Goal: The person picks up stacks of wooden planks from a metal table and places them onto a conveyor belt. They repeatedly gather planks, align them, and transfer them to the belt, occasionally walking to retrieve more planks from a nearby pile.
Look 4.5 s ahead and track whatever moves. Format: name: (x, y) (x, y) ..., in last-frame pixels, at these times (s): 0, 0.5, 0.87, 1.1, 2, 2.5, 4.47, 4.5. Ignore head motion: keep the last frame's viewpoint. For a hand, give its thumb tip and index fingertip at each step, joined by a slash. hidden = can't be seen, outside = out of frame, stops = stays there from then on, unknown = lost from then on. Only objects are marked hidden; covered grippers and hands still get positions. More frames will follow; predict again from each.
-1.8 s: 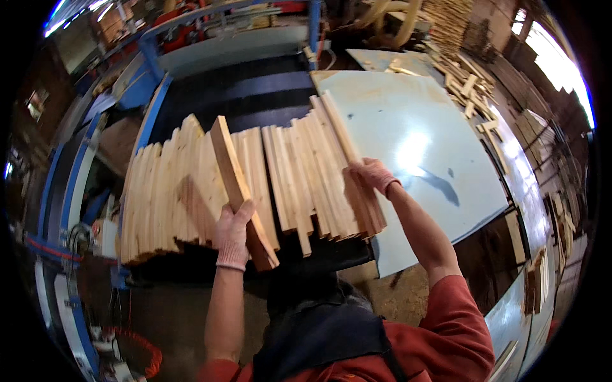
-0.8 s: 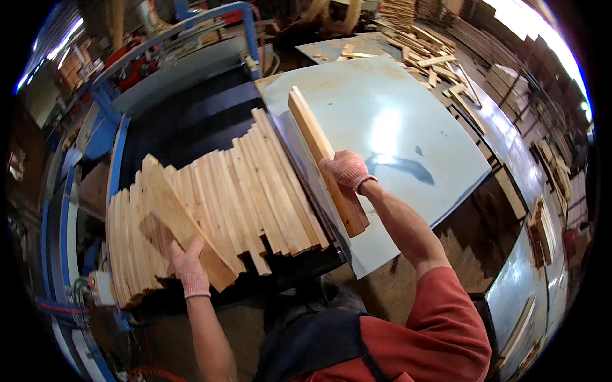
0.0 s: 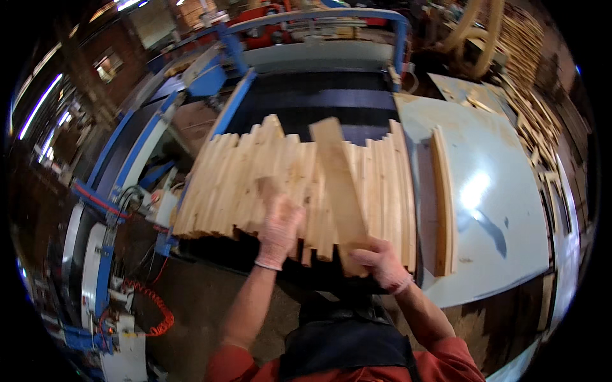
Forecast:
wide flat wooden plank: (342, 194) (398, 213) (387, 224) (388, 241) (464, 329) outside outside outside
left hand: (290, 210)/(278, 199) (160, 202)/(142, 200) (161, 205)/(140, 202) (167, 217)/(154, 207) (338, 331)/(336, 333) (390, 299)/(386, 297) (421, 332)/(417, 332) (419, 332)/(415, 331)
right hand: (354, 253)/(348, 249) (394, 267)/(391, 267) (378, 278)/(375, 277) (378, 297)/(378, 294) (431, 368)/(431, 361) outside outside outside

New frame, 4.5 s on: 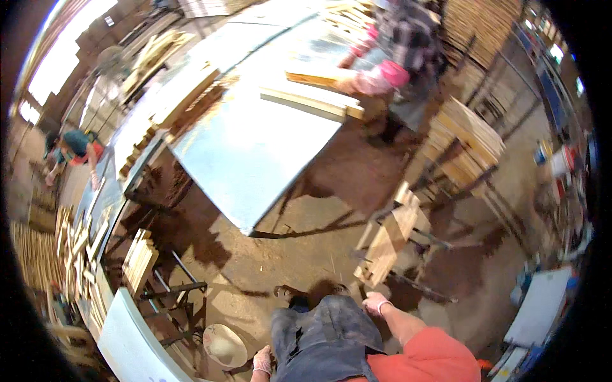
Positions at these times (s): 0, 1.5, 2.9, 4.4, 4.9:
long knotty wooden plank: hidden (117, 165) (112, 167) (111, 151) (115, 151)
left hand: (270, 347)/(273, 350) (173, 273)/(178, 275) (116, 185)/(119, 185) (95, 164)/(93, 164) (119, 151)/(122, 152)
right hand: (363, 304)/(365, 304) (205, 207)/(209, 208) (137, 164)/(142, 166) (138, 128)/(134, 124) (126, 161)/(133, 151)

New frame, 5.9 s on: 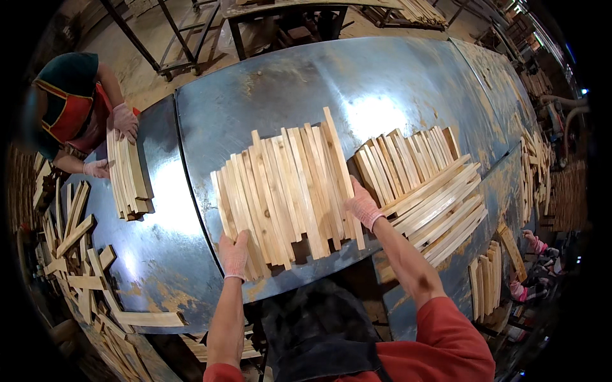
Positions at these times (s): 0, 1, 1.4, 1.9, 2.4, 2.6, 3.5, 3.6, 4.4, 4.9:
bundle of wooden planks: (285, 199) (272, 222) (282, 224) (292, 216) (292, 216) (292, 216) (292, 216) (292, 216) (270, 223) (269, 238)
long knotty wooden plank: (343, 177) (335, 199) (325, 204) (335, 201) (335, 201) (335, 201) (335, 201) (335, 201) (334, 199) (334, 204)
short brownish wooden plank: (279, 196) (279, 196) (292, 206) (283, 213) (326, 182) (328, 165) (141, 160) stops
left hand: (244, 234)/(235, 229) (270, 167)/(259, 152) (268, 164)/(260, 159) (265, 174)/(261, 160) (313, 251)/(310, 230) (324, 233)/(321, 226) (386, 217)/(377, 194) (349, 239)/(338, 219) (231, 248)/(220, 243) (234, 271)/(223, 259)
right hand: (344, 204)/(349, 178) (340, 218)/(351, 206) (333, 222)/(334, 214) (289, 253)/(300, 219) (313, 226)/(338, 202) (349, 228)/(371, 208) (427, 246)/(446, 233) (396, 244)/(409, 225) (323, 185)/(333, 196) (323, 191)/(329, 197)

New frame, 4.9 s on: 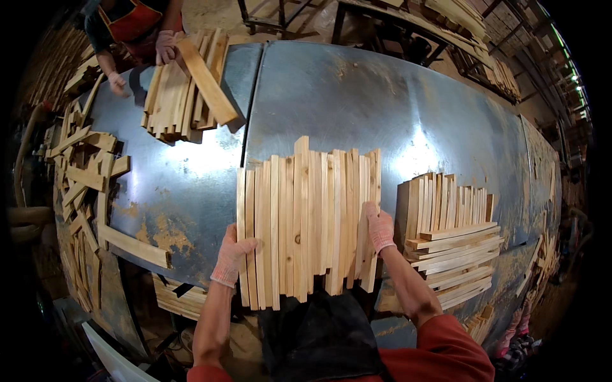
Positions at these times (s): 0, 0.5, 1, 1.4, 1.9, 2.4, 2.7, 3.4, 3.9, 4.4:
bundle of wooden planks: (308, 224) (215, 303) outside outside outside outside outside outside outside hidden
long knotty wooden plank: (373, 220) (293, 236) outside outside outside outside outside outside hidden hidden
left hand: (255, 241)/(245, 224) (202, 348)/(186, 327) outside outside outside outside outside outside unknown
right hand: (368, 203)/(368, 211) (275, 231)/(289, 232) (171, 375)/(184, 370) outside outside/(144, 380) outside outside outside outside outside

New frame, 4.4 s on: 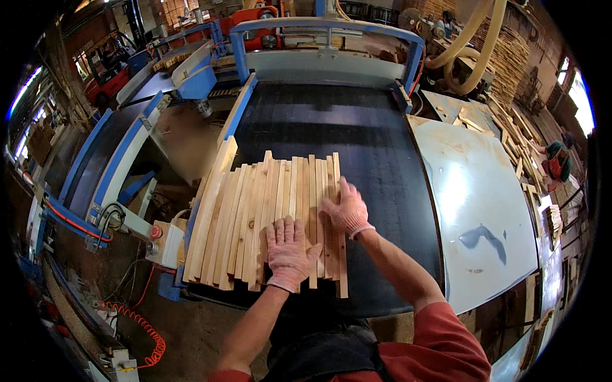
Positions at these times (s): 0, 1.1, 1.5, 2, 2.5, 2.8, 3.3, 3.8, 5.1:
short yellowish wooden plank: (299, 210) (309, 206) (324, 212) (393, 265) (380, 234) (346, 221) (350, 216) (351, 214) hidden
left hand: (319, 244)/(294, 218) (308, 250)/(304, 240) (314, 259)/(312, 243) (355, 259)/(363, 250) (358, 260)/(350, 229) (313, 274)/(301, 250) (283, 299)/(275, 284) (291, 337)/(296, 333) (376, 328)/(372, 328)
right hand: (324, 199)/(340, 182) (347, 119)/(334, 108) (387, 157)/(391, 134) (379, 272)/(372, 251) (382, 233)/(379, 234) (340, 216)/(345, 222) (343, 212)/(344, 214) (365, 225)/(357, 221) (406, 374)/(399, 375)

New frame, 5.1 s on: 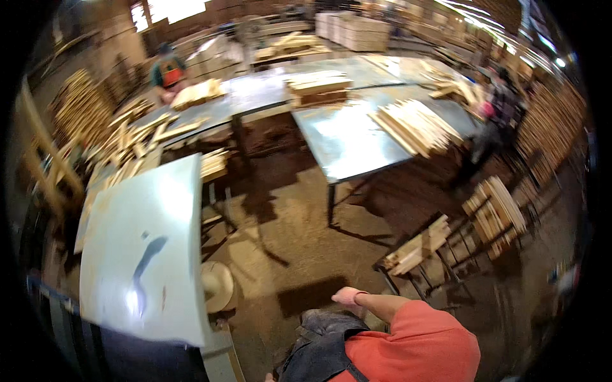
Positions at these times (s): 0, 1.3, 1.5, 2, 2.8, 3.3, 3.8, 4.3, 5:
bundle of pale wooden planks: (413, 129) (413, 129) (413, 129) (411, 128) (408, 131) (391, 136) (374, 142) (352, 149) (355, 149)
left hand: (271, 361)/(275, 361) (286, 206)/(283, 207) (330, 175)/(326, 177) (387, 149)/(385, 149) (402, 142)/(400, 145) (374, 138)/(369, 138) (364, 145)/(354, 146) (348, 158)/(332, 160) (334, 154)/(321, 156)
right hand: (335, 299)/(340, 303) (374, 222)/(374, 224) (399, 188)/(398, 189) (439, 140)/(449, 139) (442, 138)/(449, 140) (419, 130)/(421, 139) (395, 128)/(401, 138) (377, 138)/(385, 138) (387, 137)/(393, 137)

